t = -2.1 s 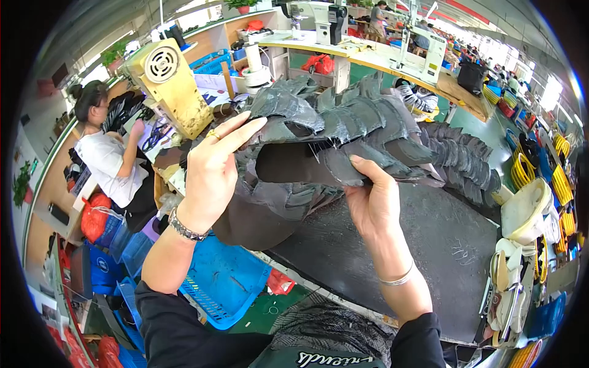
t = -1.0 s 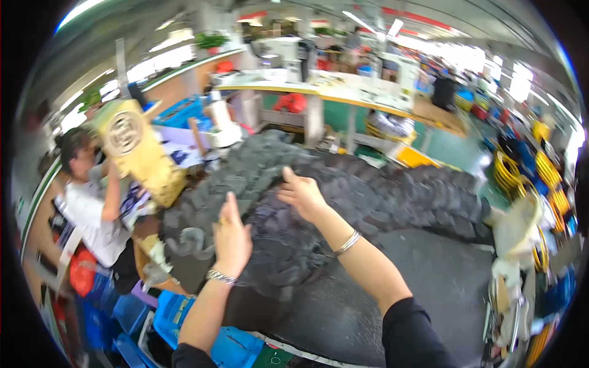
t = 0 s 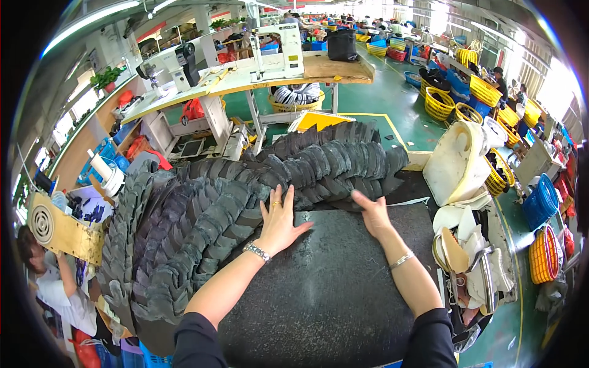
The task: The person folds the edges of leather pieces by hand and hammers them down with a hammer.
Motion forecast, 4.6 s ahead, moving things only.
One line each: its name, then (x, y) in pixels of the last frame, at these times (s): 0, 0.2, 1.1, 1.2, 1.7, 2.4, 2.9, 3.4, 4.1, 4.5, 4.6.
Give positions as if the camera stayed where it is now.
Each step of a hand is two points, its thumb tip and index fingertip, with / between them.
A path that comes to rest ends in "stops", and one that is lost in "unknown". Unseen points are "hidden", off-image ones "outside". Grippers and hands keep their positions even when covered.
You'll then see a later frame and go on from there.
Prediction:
short stack of dark leather pieces: (336, 166) (315, 163) (380, 153) (386, 160) (359, 260) stops
metal hammer: (487, 281) (487, 281) (487, 281) (487, 281) (480, 260) (455, 332) outside outside outside outside outside
dark brown leather piece: hidden hidden hidden hidden (378, 326) outside (305, 361) outside stops
left hand: (306, 226)/(286, 186) (306, 227)/(282, 186) (322, 220)/(324, 174) (378, 254)/(377, 188) (354, 366)/(365, 327) (317, 357)/(322, 348) (286, 336)/(282, 334) (298, 354)/(291, 344) (302, 359)/(304, 351) stops
right hand: (349, 193)/(358, 176) (312, 205)/(332, 173) (376, 209)/(374, 188) (431, 215)/(413, 200) (471, 254)/(483, 250) (441, 338)/(435, 335) outside outside outside/(353, 366) outside/(349, 363) outside/(348, 364)

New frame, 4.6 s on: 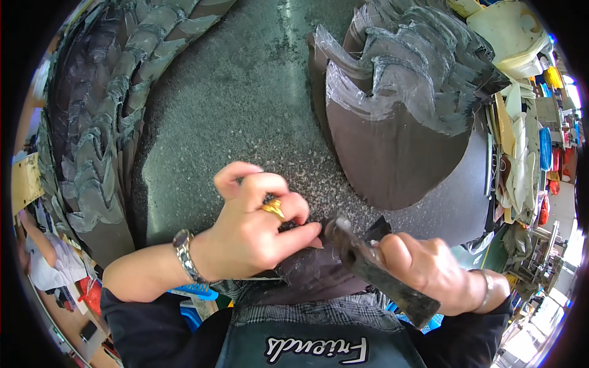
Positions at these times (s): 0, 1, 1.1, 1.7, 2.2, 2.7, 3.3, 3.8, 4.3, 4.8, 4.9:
metal hammer: (377, 270) (382, 257) (384, 256) (386, 255) (376, 259) (410, 229) (370, 247) (379, 239) (371, 235) (370, 232) (373, 228)
dark brown leather piece: (318, 270) (314, 270) (313, 271) (315, 272) (313, 274) (308, 263) (306, 269) (303, 267) (301, 269) (311, 270) (313, 269)
left hand: (303, 249)/(313, 234) (299, 248)/(309, 236) (299, 248)/(309, 236) (294, 251)/(301, 238) (289, 254)/(300, 242) (278, 230)/(284, 222) (273, 242)/(280, 230) (277, 250)/(271, 233) (281, 251)/(278, 236) (282, 253)/(272, 239) (284, 254)/(276, 241)
right hand: (373, 272)/(389, 262) (376, 257)/(391, 247) (375, 258)/(391, 247) (374, 257)/(385, 246) (367, 264)/(383, 253) (390, 258)/(388, 244) (361, 252)/(327, 218) (361, 262)/(341, 225) (344, 246)/(349, 230) (345, 242)/(350, 229) (347, 241)/(350, 229)

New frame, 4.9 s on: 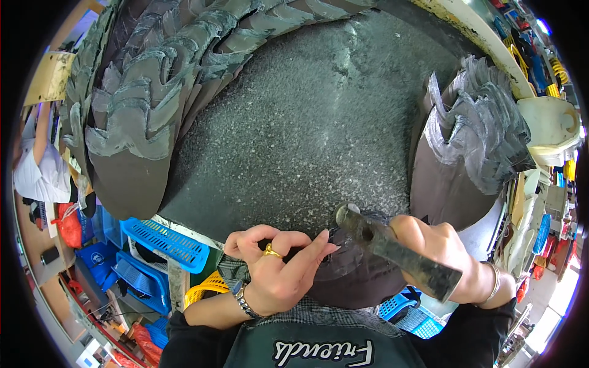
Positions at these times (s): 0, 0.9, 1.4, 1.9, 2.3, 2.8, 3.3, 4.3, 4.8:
metal hammer: (396, 250) (391, 248) (393, 245) (427, 246) (515, 178) (499, 132) (496, 136) (406, 303) (422, 276)
dark brown leather piece: (354, 270) (357, 270) (366, 272) (348, 250) (270, 159) stops
dark brown leather piece: (452, 180) (452, 180) (452, 180) (452, 180) (442, 171) (447, 183) (461, 225) (370, 277) (374, 272)
left hand: (317, 251)/(323, 235) (318, 255)/(326, 241) (333, 265)/(337, 257) (307, 217)/(321, 204) (409, 243)/(449, 209) (399, 245)/(440, 227) (459, 206)/(472, 202) (362, 242)/(372, 233) (353, 244)/(367, 238)
right hand: (386, 253)/(396, 243) (387, 250)/(393, 238) (400, 242)/(404, 232) (428, 258)/(431, 247) (498, 188)/(506, 173) (485, 148)/(492, 131) (480, 147)/(490, 130) (404, 309)/(403, 269) (411, 278)/(427, 273)

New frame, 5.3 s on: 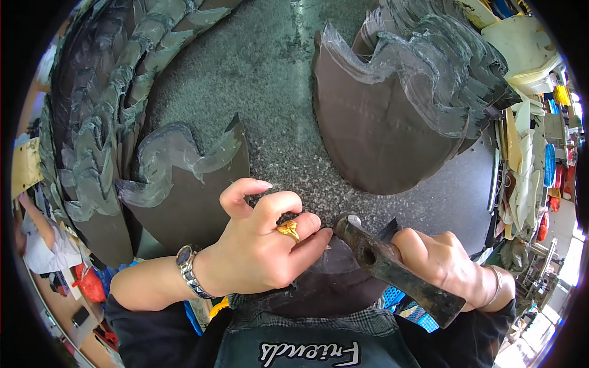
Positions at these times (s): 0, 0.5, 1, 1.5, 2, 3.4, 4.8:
metal hammer: (396, 270) (391, 269) (381, 266) (372, 269) (395, 253) (362, 257) (369, 251)
left hand: (302, 249)/(321, 238) (304, 250)/(316, 237) (294, 253)/(312, 242) (281, 261)/(298, 246) (292, 237)/(300, 216) (283, 247)/(282, 233) (294, 256)/(290, 244)
right hand: (386, 270)/(403, 260) (381, 270)/(399, 257) (370, 266)/(393, 253) (365, 267)/(382, 255) (395, 261)/(399, 252) (354, 262)/(366, 241) (369, 257)/(367, 239)

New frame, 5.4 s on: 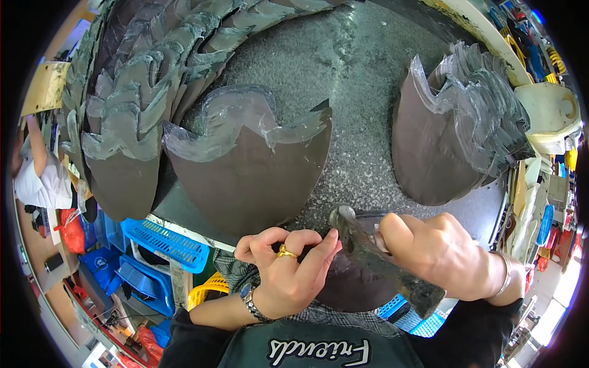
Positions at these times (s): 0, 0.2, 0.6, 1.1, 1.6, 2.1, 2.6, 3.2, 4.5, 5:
metal hammer: (385, 260) (379, 266) (424, 229) (464, 237) (506, 134) (511, 142) (404, 289) (421, 282) (408, 268) (401, 271)
dark brown leather piece: (354, 274) (352, 275) (369, 265) (312, 201) (256, 150) stops
dark brown leather piece: (438, 143) (438, 143) (438, 143) (438, 143) (430, 138) (446, 271) (347, 272) (344, 274) (342, 278) (337, 280)
left hand: (309, 257)/(322, 248) (315, 257)/(324, 247) (335, 263)/(342, 254) (283, 184)/(287, 157) (440, 80)/(446, 71) (425, 228)/(430, 225) (358, 231)/(380, 197) (338, 243)/(358, 232) (334, 243)/(348, 235) (325, 244)/(344, 236)
right hand: (388, 250)/(398, 240) (391, 249)/(397, 240) (416, 243)/(423, 232) (449, 244)/(457, 238) (492, 145)/(497, 132) (490, 153)/(493, 141) (402, 286)/(412, 279) (409, 286)/(407, 259) (394, 263)/(412, 253) (388, 267)/(406, 255)

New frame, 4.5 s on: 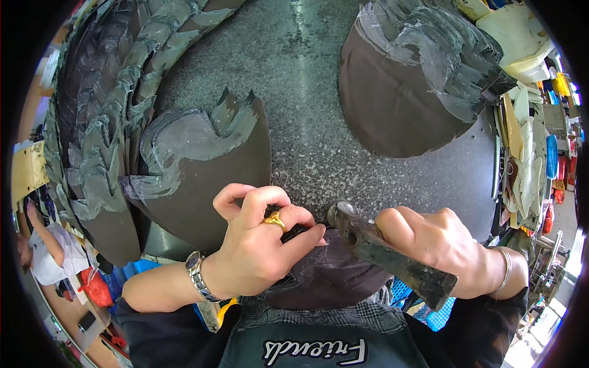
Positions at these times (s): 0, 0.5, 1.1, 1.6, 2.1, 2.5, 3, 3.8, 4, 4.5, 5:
metal hammer: (389, 254) (380, 259) (372, 265) (383, 267) (401, 227) (407, 243) (375, 242) (379, 241) (374, 239) (363, 246) (346, 262)
dark brown leather piece: (329, 274) (324, 277) (322, 277) (325, 271) (335, 259) (335, 258) (329, 265) (337, 265) (337, 264) (340, 267) (338, 273)
left hand: (308, 242)/(317, 233) (301, 246)/(313, 235) (284, 254)/(301, 243) (289, 251)/(295, 242) (291, 236)/(298, 221) (288, 236)/(298, 224) (290, 239)/(293, 224) (296, 245)/(290, 229) (295, 246)/(283, 228) (294, 250)/(299, 240) (301, 251)/(299, 247)
right hand: (372, 251)/(389, 237) (366, 258)/(382, 242) (364, 259)/(376, 247) (381, 269)/(383, 256) (393, 240)/(395, 228) (397, 258)/(397, 231) (365, 244)/(365, 225) (370, 245)/(363, 224) (370, 252)/(363, 226) (352, 242)/(363, 230) (343, 243)/(352, 233)

